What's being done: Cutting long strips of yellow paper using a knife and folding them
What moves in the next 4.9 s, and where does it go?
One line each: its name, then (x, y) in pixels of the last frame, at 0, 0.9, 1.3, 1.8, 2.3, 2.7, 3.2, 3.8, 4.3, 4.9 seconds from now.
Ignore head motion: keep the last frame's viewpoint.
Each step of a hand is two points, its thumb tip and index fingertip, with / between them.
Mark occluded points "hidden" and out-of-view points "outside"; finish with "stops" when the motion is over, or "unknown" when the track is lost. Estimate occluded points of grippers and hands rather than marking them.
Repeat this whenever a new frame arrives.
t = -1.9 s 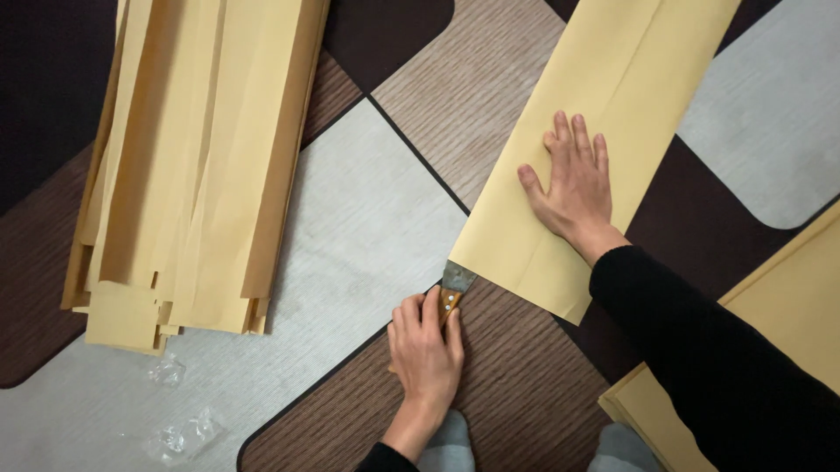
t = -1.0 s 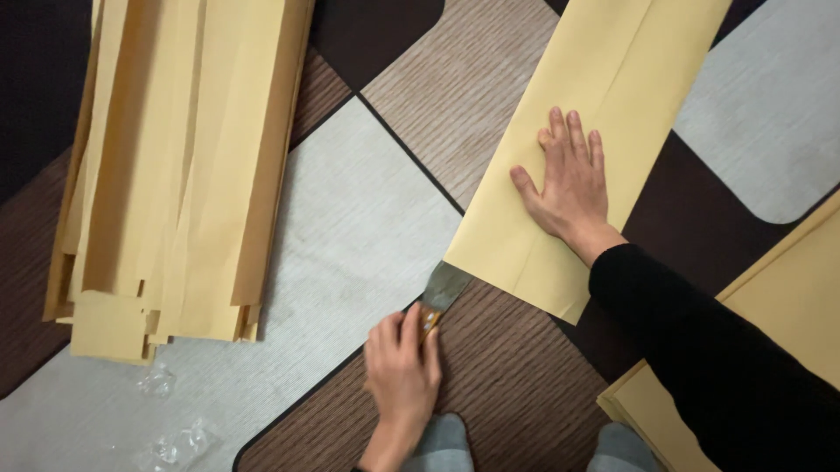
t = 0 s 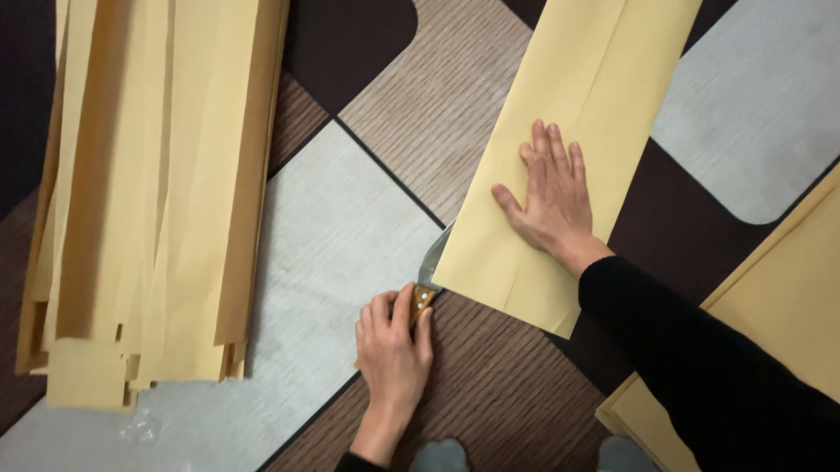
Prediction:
knife with wooden handle: (432, 269) (449, 190) (458, 146) (458, 146) (479, 131) (481, 116) (509, 30) outside (431, 85) (411, 121)
left hand: (427, 310)/(410, 285) (442, 229)/(428, 203) (479, 200)/(488, 183) (495, 203)/(494, 193) (473, 158)/(460, 141) (474, 145)/(461, 125) (506, 67)/(491, 42) outside (416, 114)/(400, 97) (404, 157)/(388, 145)
right hand: (495, 187)/(521, 148) (487, 199)/(530, 136) (505, 176)/(525, 135) (566, 1)/outside outside outside (560, 14)/outside (555, 15)/outside (570, 3)/outside (544, 159)/(551, 126)

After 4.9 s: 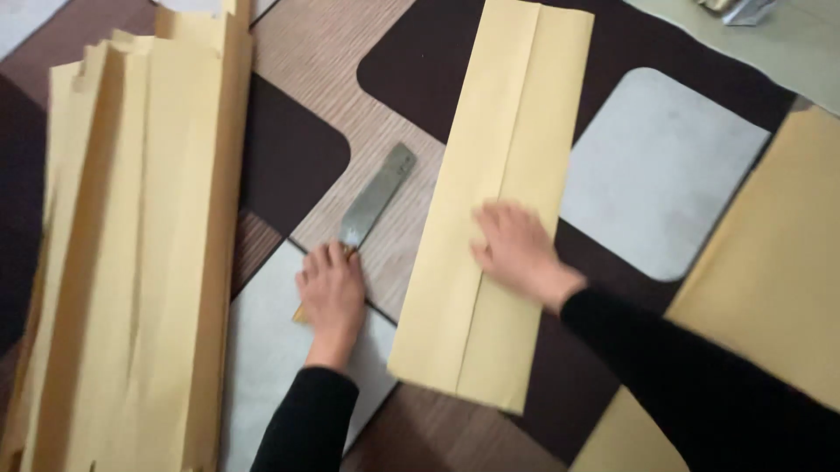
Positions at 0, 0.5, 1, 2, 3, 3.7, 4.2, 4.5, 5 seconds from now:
long yellow paper strip: (499, 197) (499, 197) (499, 197) (499, 197) (499, 197) (499, 197) (484, 231) (483, 224) (494, 235)
long yellow paper strip: hidden (447, 211) (245, 205) (203, 238) (194, 252) (155, 244) stops
left hand: (355, 259)/(339, 251) (403, 284)/(400, 287) (185, 288)/(184, 285) (170, 313)/(158, 306) (185, 371)/(190, 351) (413, 350)/(384, 320) (471, 386)/(454, 336) (479, 397)/(483, 350) (467, 414)/(469, 367)
right hand: (476, 245)/(478, 215) (479, 385)/(454, 344) (496, 388)/(467, 351) (486, 378)/(468, 342) (487, 379)/(480, 328) (494, 382)/(492, 323) (491, 357)/(485, 311) (489, 317)/(494, 318) (512, 327)/(515, 326)

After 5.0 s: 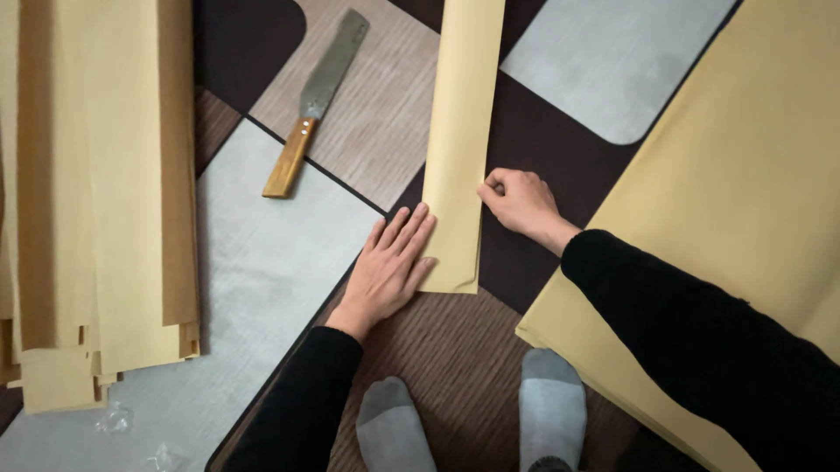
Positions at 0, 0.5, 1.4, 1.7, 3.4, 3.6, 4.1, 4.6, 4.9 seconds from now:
long yellow paper strip: (466, 111) (464, 115) (466, 122) (470, 113) (460, 98) (463, 83) (465, 85) (465, 85) (461, 93)
right hand: (480, 189)/(483, 191) (484, 189)/(485, 195) (486, 191)/(491, 199) (483, 191)/(495, 201) outside outside outside (426, 84)/(438, 42) (484, 214)/(462, 169)

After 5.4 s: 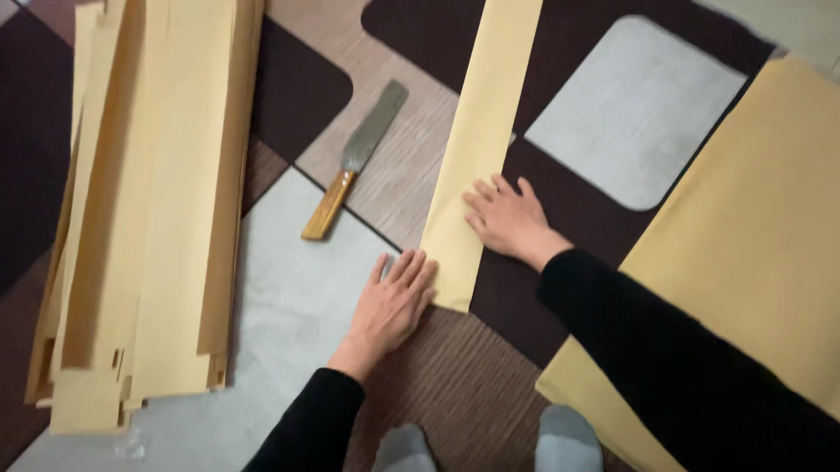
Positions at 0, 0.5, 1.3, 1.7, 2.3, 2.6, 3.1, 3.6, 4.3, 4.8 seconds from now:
knife with wooden handle: (356, 157) (356, 157) (386, 370) (376, 382) (391, 359) (421, 325) (414, 314) (404, 327) (398, 297) (408, 235)
long yellow paper strip: (483, 131) (480, 137) (477, 153) (477, 155) (475, 153) (478, 150) (484, 157) (491, 152) stops
left hand: (432, 293)/(435, 264) (383, 244)/(381, 239) (369, 401)/(358, 374) (361, 416)/(350, 388) (383, 401)/(371, 374) (421, 363)/(402, 345) (419, 351)/(400, 332) (402, 371)/(384, 352) (394, 334)/(381, 316) (404, 273)/(390, 251)
right hand: (466, 215)/(465, 198) (461, 209)/(461, 201) (465, 195)/(471, 185) (465, 195)/(473, 197) (460, 199)/(466, 192) (450, 208)/(460, 183) (447, 217)/(462, 183) (450, 216)/(462, 182) (447, 219)/(463, 181) (446, 225)/(467, 178)

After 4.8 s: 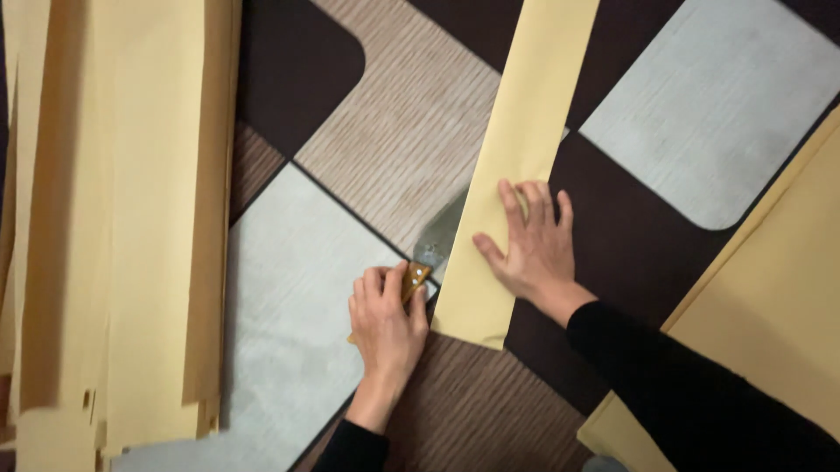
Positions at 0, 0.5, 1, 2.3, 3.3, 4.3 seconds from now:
knife with wooden handle: (429, 249) (436, 210) (436, 210) (461, 133) outside (380, 145)
left hand: (423, 294)/(407, 269) (468, 279)/(469, 258) (446, 271)/(450, 246) (452, 169)/(438, 141) (499, 8)/outside (374, 180)/(356, 159)
right hand: (475, 238)/(503, 182) (485, 224)/(499, 187) (512, 52)/(522, 14) (514, 49)/(531, 7) (500, 71)/(518, 22) (599, 23)/(599, 22)

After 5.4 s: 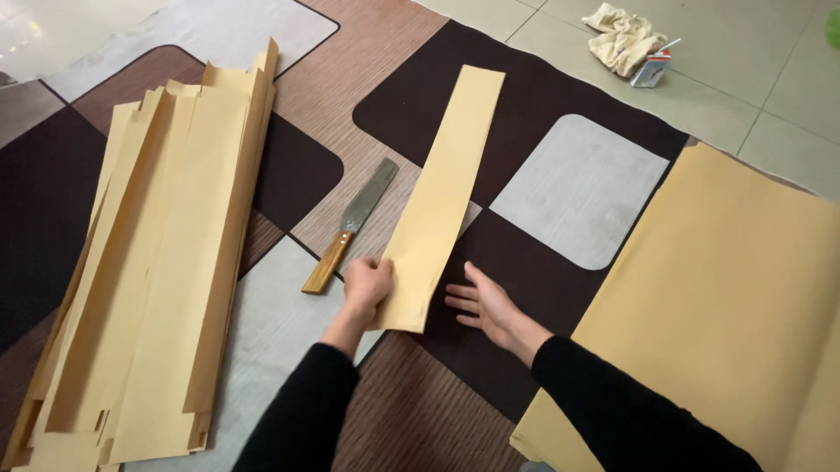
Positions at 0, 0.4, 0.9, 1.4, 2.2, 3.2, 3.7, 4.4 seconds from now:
long yellow paper strip: (444, 197) (445, 263) (429, 260) (457, 260) (462, 266) (197, 147) (204, 162) (174, 239)
long yellow paper strip: hidden (482, 252) (489, 264) (503, 223) (512, 209) (171, 162) (168, 177) (176, 241)
left hand: (388, 261)/(388, 268) (392, 336)/(390, 355) (380, 342)/(380, 354) (410, 346)/(407, 353) (414, 362)/(411, 362) (123, 371)/(71, 353) (217, 383)/(231, 366) (111, 407)/(117, 408)
right hand: (465, 261)/(467, 275) (479, 272)/(469, 267) (502, 290)/(490, 289) (475, 283)/(475, 282) (494, 255)/(480, 268) (148, 87)/(148, 67) (139, 74)/(146, 69) (172, 125)/(175, 96)

